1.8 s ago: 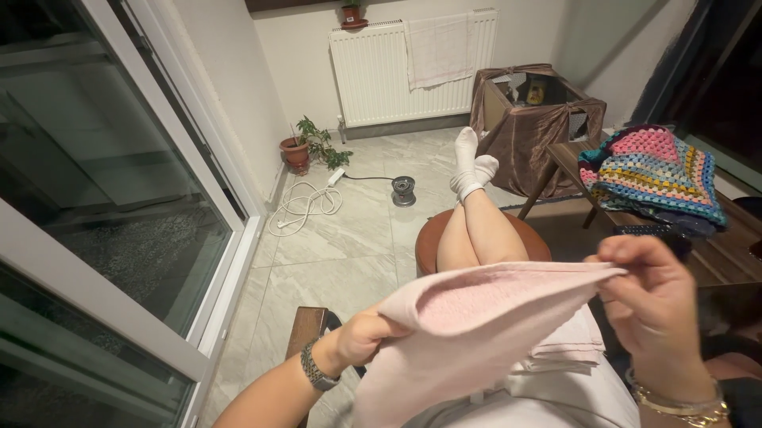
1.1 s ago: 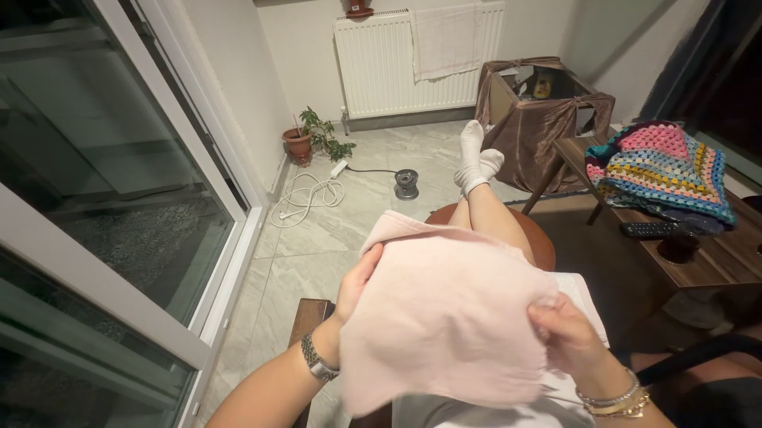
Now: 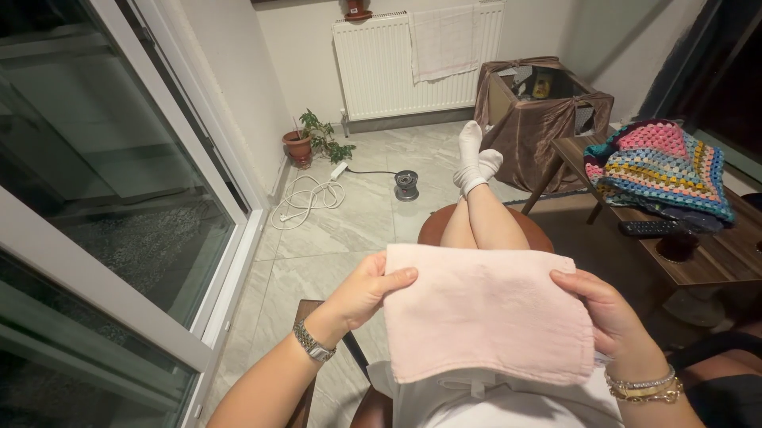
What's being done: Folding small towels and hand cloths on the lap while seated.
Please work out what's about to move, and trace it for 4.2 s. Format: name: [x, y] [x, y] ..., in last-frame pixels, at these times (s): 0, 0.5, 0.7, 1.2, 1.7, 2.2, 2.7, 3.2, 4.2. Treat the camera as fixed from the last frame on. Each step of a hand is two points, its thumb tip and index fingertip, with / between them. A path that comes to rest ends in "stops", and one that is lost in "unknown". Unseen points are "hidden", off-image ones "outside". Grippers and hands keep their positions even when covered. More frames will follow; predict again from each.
pink embroidered hand towel: [488, 314] [486, 310] [500, 315] [482, 301] [477, 313] [464, 302] [451, 310] [325, 304] [462, 334]
left hand: [414, 273]/[428, 263] [400, 265]/[410, 248] [393, 263]/[409, 267] [396, 254]/[421, 254] [406, 269]/[439, 262] [392, 244]/[427, 249] [419, 267]/[450, 280] [446, 302]/[464, 281] [435, 355]/[426, 324]
right hand: [559, 275]/[535, 272] [566, 271]/[559, 251] [584, 262]/[558, 254] [573, 257]/[553, 245] [578, 254]/[552, 250] [565, 251]/[536, 242] [518, 287]/[520, 257] [452, 337]/[461, 290] [481, 324]/[474, 313]

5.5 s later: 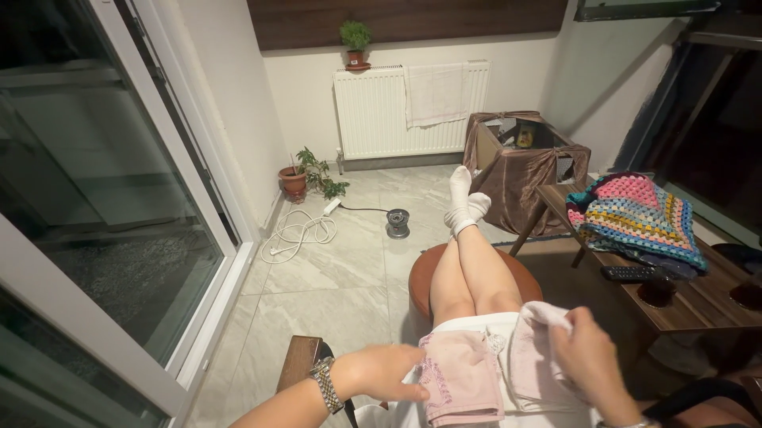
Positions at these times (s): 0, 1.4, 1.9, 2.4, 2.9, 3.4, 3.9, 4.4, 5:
pale pink terry towel: [542, 354] [492, 382] [438, 296] [435, 323] [429, 324] [454, 326] [467, 337] [460, 334] [468, 356]
left hand: [425, 400]/[416, 367] [451, 352]/[482, 373] [438, 338]/[435, 320] [456, 372]/[458, 324] [440, 340]/[446, 315] [411, 308]/[426, 300] [392, 272]/[415, 285] [403, 290]/[417, 269] [412, 295]/[436, 311]
right hand: [555, 326]/[569, 322] [538, 378]/[529, 351] [508, 338]/[502, 320] [475, 359]/[458, 336] [466, 342]/[455, 330] [499, 317]/[483, 308] [538, 286]/[515, 286] [530, 304]/[512, 295] [529, 321]/[505, 301]

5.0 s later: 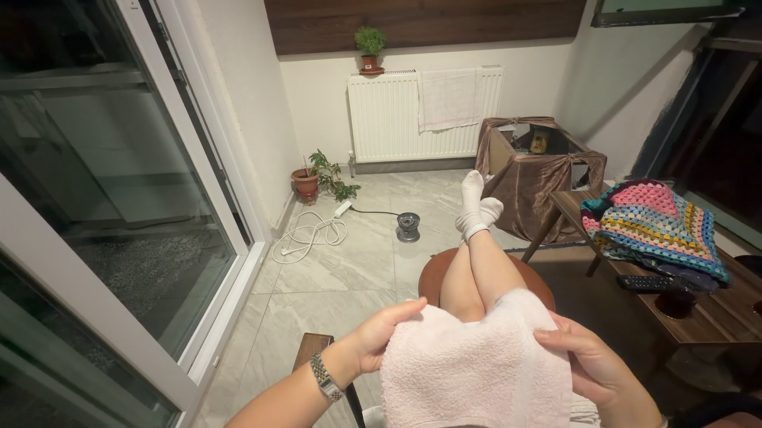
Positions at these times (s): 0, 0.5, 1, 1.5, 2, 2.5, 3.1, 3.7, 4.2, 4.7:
pale pink terry towel: [476, 366] [491, 334] [486, 346] [483, 338] [484, 341] [484, 343] [457, 324] [461, 310] [462, 334] hidden
left hand: [421, 302]/[445, 319] [408, 310]/[422, 290] [399, 287]/[434, 297] [409, 300]/[426, 293] [402, 298]/[427, 302] [428, 324]/[441, 296] [402, 286]/[419, 282] [406, 293]/[413, 283] [408, 300]/[421, 294] [450, 349]/[453, 334]
right hand: [539, 333]/[516, 312] [561, 323]/[539, 303] [562, 315]/[531, 311] [565, 316]/[542, 307] [570, 317]/[545, 312] [571, 318]/[544, 305] [552, 293]/[537, 287] [562, 304]/[558, 281] [548, 318]/[531, 313] [469, 340]/[459, 330]

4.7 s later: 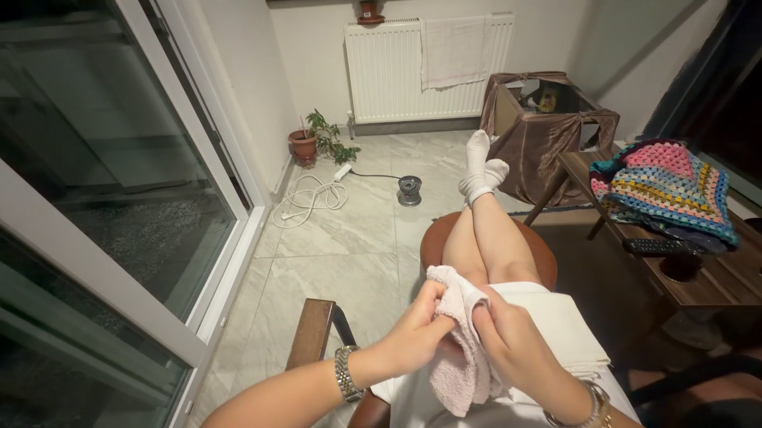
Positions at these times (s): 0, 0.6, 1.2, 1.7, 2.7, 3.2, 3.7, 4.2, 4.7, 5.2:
cream hand towel: [566, 333] [566, 333] [566, 333] [566, 333] [505, 305] [468, 306] [473, 299] [479, 277] [479, 271] [474, 278]
left hand: [455, 315]/[458, 300] [448, 307]/[449, 285] [450, 340]/[443, 310] [446, 349]/[444, 317] [487, 369]/[485, 289] [407, 259]/[439, 264] [420, 317]/[465, 291] [463, 358]/[474, 337] [450, 337]/[475, 326] [451, 331]/[463, 308]
right hand: [475, 307]/[464, 296] [477, 329]/[467, 321] [505, 342]/[536, 325] [515, 340]/[533, 329] [507, 311]/[495, 290] [520, 323]/[509, 302] [476, 360]/[492, 347] [470, 357]/[492, 316] [456, 352]/[480, 313] [468, 339]/[468, 325]

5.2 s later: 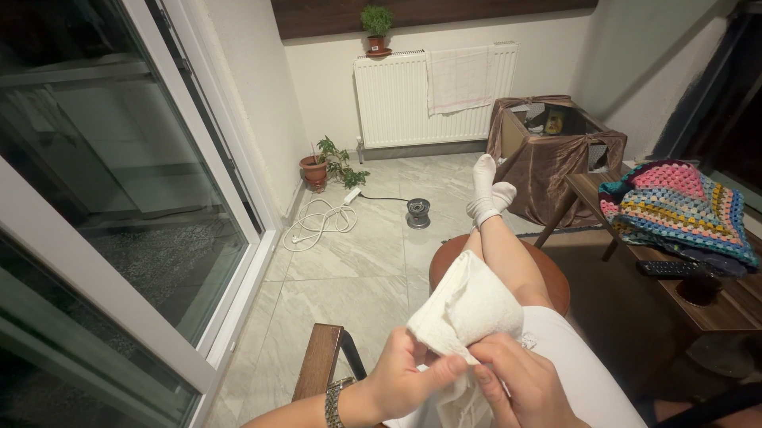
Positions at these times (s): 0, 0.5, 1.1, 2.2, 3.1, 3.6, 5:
cream hand towel: [467, 319] [474, 323] [468, 329] [475, 334] [511, 329] [505, 354] [534, 362]
left hand: [457, 363]/[469, 338] [443, 345]/[471, 352] [455, 341]/[466, 331] [452, 359]/[466, 348] [384, 303]/[392, 284] [378, 304]/[381, 295] [384, 285]/[387, 261]
right hand: [476, 370]/[476, 355] [461, 375]/[483, 353] [472, 333]/[490, 327] [452, 387]/[466, 358] [612, 327]/[609, 302] [651, 352]/[683, 316] [693, 366]/[679, 363]

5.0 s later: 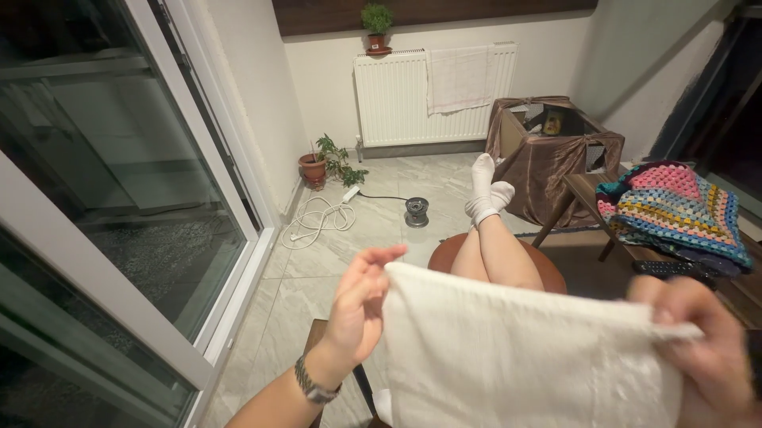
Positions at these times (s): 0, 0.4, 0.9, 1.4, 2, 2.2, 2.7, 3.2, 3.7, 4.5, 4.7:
cream hand towel: [530, 354] [548, 348] [506, 326] [491, 351] [506, 315] [496, 315] [485, 352] [488, 338] [564, 392] [556, 370] [556, 370]
left hand: [383, 277]/[387, 254] [421, 368]/[436, 360] [405, 306]/[453, 310] [429, 316]/[448, 303] [422, 300]/[418, 267] [405, 293]/[407, 280] [417, 285]/[423, 286] [457, 359]/[484, 317] [427, 298]/[441, 306] [450, 359]/[450, 329] [450, 365]/[450, 332]
right hand: [684, 356]/[672, 354] [653, 282]/[641, 279] [661, 268]/[590, 248] [600, 302]/[574, 295] [578, 333]/[587, 275] [589, 332]/[591, 305] [565, 298]/[547, 298] [474, 378]/[509, 321] [582, 362]/[576, 340] [471, 365]/[491, 341] [481, 360]/[482, 349]

